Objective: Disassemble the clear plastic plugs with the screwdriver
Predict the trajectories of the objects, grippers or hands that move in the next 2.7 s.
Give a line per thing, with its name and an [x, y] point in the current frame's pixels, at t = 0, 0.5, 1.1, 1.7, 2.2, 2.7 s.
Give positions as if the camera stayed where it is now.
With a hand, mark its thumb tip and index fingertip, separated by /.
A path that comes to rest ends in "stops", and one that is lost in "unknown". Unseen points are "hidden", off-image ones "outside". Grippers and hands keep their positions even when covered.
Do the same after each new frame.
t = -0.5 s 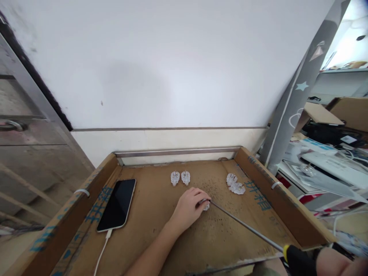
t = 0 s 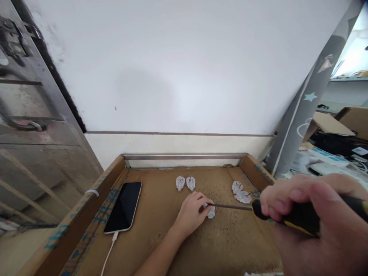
black and yellow screwdriver: hidden [246, 197] [248, 198] [246, 194] [231, 162] [242, 162]
clear plastic plug: [210, 211] [208, 210] [209, 210] [211, 211] [211, 210] [232, 205]
left hand: [211, 207]/[214, 206] [210, 207]/[212, 205] [207, 208]/[211, 204] [207, 208]/[210, 203] [211, 212]/[211, 201] [152, 194]/[146, 179]

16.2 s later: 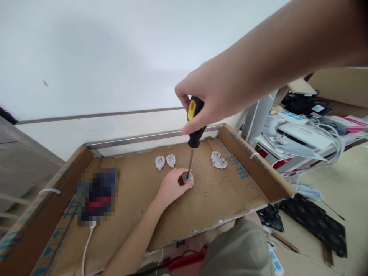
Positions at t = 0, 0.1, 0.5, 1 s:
black and yellow screwdriver: [194, 136] [194, 137] [208, 139] [226, 188]
right hand: [188, 135]/[189, 112] [186, 140]/[190, 114] [201, 134]/[219, 109] [232, 194]/[230, 184]

